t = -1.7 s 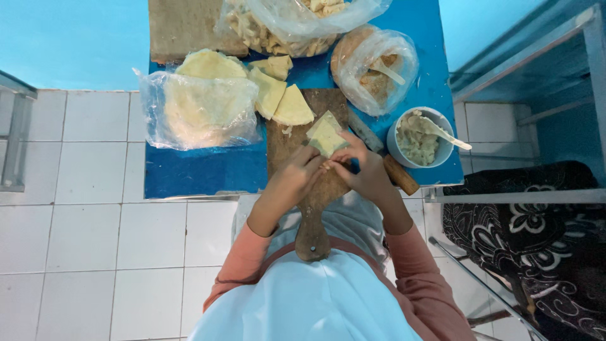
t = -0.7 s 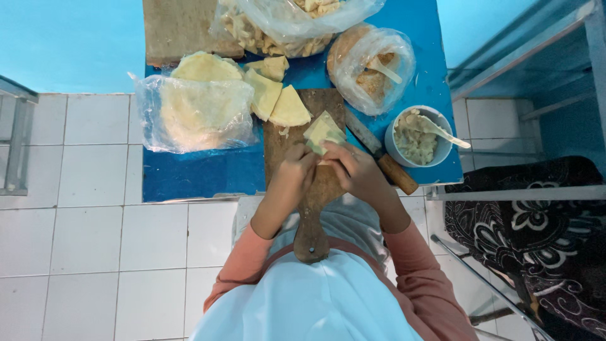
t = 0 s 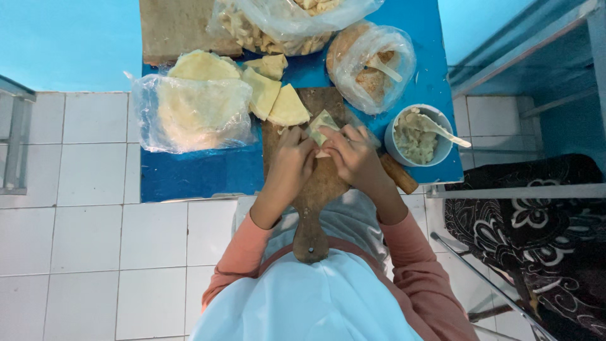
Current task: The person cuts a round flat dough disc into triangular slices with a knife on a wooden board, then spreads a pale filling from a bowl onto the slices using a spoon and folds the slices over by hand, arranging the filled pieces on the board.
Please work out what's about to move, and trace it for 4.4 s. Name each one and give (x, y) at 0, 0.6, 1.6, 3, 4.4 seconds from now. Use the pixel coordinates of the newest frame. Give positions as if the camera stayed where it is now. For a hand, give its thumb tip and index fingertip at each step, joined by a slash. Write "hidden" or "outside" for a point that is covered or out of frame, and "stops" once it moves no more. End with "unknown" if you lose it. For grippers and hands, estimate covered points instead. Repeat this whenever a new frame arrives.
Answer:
white plastic spoon: (384, 68) (384, 68) (384, 68) (339, 143) (406, 80)
thin triangular dough slice: (318, 141) (317, 139) (346, 116) hidden hidden
left hand: (313, 153)/(314, 150) (311, 149)/(311, 142) (312, 138)/(299, 115) (314, 142)/(306, 135) (300, 154)/(294, 138)
right hand: (327, 149)/(321, 129) (324, 148)/(322, 134) (358, 122)/(350, 82) (409, 40)/(411, 24) (360, 153)/(364, 145)

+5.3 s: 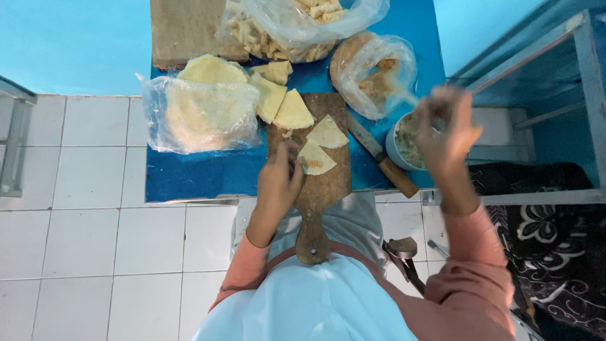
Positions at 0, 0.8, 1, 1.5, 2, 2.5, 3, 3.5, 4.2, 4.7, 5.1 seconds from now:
white plastic spoon: (408, 86) (412, 82) (374, 127) (339, 154) (340, 152) (411, 80) (391, 76) stops
left hand: (299, 162)/(294, 145) (302, 162)/(298, 147) (300, 161)/(299, 147) (301, 170)/(312, 153) (300, 171)/(310, 157) (303, 162)/(299, 146) (309, 163)/(303, 149) (308, 168)/(310, 163) (311, 168)/(312, 161) (311, 171)/(313, 163) (309, 179)/(310, 166)
right hand: (422, 97)/(437, 90) (437, 81)/(450, 64) (404, 125)/(412, 107) (361, 152)/(368, 142) (364, 149)/(372, 140) (435, 82)/(451, 66) (325, 170)/(338, 146) (332, 164)/(342, 140) (322, 166)/(338, 143) (321, 178)/(329, 154) (321, 170)/(324, 148)

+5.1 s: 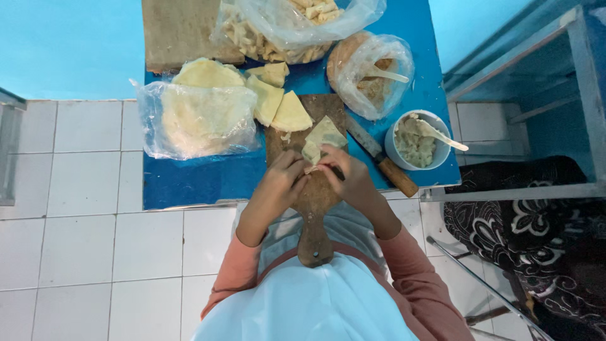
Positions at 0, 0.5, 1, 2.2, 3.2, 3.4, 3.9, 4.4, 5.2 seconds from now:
white plastic spoon: (387, 75) (387, 75) (387, 75) (387, 75) (387, 75) (387, 75) (384, 69) (380, 63) (394, 80)
thin triangular dough slice: (312, 157) (312, 158) (310, 160) (309, 143) (314, 158) (324, 150) hidden hidden hidden
left hand: (307, 179)/(308, 167) (306, 166)/(306, 161) (305, 174)/(304, 166) (305, 152)/(303, 143) (317, 164)/(293, 121) (315, 160)/(286, 118) (312, 148)/(302, 131) (314, 141)/(306, 128) (314, 131)/(309, 128)
right hand: (319, 170)/(321, 148) (317, 168)/(317, 142) (316, 172)/(313, 151) (315, 156)/(310, 141) (322, 161)/(306, 125) (331, 149)/(309, 112) (391, 58)/(398, 33) (386, 61)/(388, 45) (415, 75)/(426, 61)

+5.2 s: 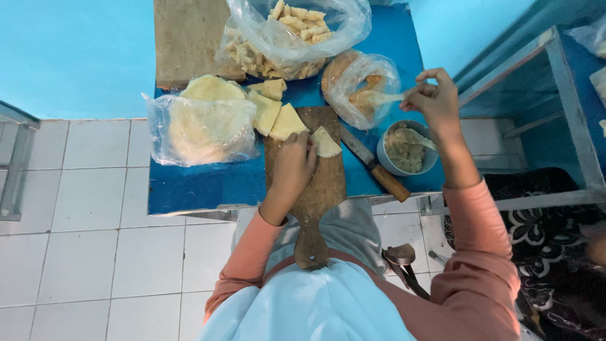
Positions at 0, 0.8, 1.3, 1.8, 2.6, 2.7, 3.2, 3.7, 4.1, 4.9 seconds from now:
white plastic spoon: (388, 98) (333, 145) (357, 129) (387, 109) stops
thin triangular dough slice: (326, 143) (323, 147) (324, 145) (326, 145) (324, 141) (324, 141) (323, 139) (320, 136) (319, 138) (316, 131)
left hand: (313, 147)/(308, 144) (307, 147)/(306, 144) (310, 145)/(308, 138) (315, 149)/(316, 143) (317, 151)/(320, 142) (318, 151)/(320, 146) (317, 149)/(318, 144) (313, 147)/(312, 142) (310, 142)/(313, 137) (309, 133)/(312, 124)
right hand: (409, 93)/(418, 80) (351, 156)/(355, 152) (391, 120)/(394, 115) (334, 152)/(340, 132) (325, 155)/(336, 124) (330, 158)/(335, 127) (328, 147)/(340, 112) (322, 149)/(322, 118) (324, 138)/(320, 110) (328, 141)/(321, 117)

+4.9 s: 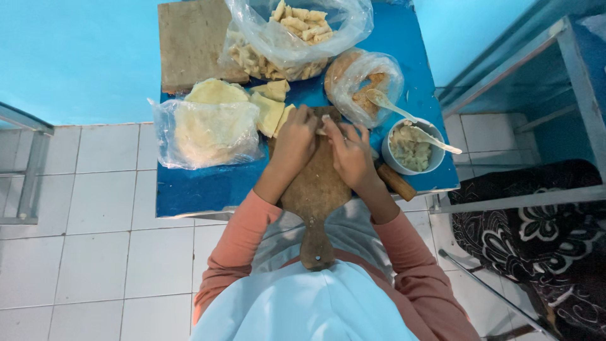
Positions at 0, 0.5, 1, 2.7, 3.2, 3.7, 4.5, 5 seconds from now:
thin triangular dough slice: (321, 131) (329, 116) (328, 148) hidden hidden hidden hidden hidden
stack of triangular dough slices: (268, 114) (268, 114) (268, 114) (268, 114) (268, 114) (268, 114) (284, 92) (311, 163)
left hand: (315, 133)/(317, 123) (294, 125)/(294, 117) (330, 156)/(314, 127) outside outside outside (307, 203)/(312, 198) (314, 176)/(309, 164)
right hand: (334, 141)/(326, 116) (334, 120)/(339, 89) (337, 152)/(337, 116) unknown

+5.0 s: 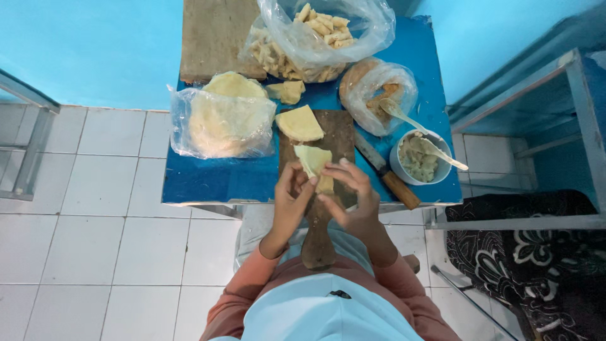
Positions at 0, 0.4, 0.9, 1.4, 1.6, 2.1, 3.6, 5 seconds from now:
stack of triangular dough slices: (315, 166) (318, 171) (315, 184) (289, 180) (286, 179) (299, 177) (282, 186) (307, 193)
thin triangular dough slice: hidden hidden hidden (359, 136) (336, 144) (330, 151) stops
thin triangular dough slice: hidden hidden hidden hidden hidden hidden (358, 159) (337, 161)
left hand: (315, 179)/(312, 167) (318, 190)/(316, 180) (310, 188)/(308, 190) (274, 181)/(282, 177) (271, 181)/(277, 177) (292, 183)/(294, 180) (272, 187)/(271, 183) (301, 192)/(303, 188)
right hand: (319, 195)/(343, 163) (319, 197)/(344, 167) (330, 188)/(338, 159) (365, 145)/(378, 129) (350, 154)/(344, 145) (338, 175)/(342, 156) (372, 162)/(385, 147) (334, 190)/(342, 167)

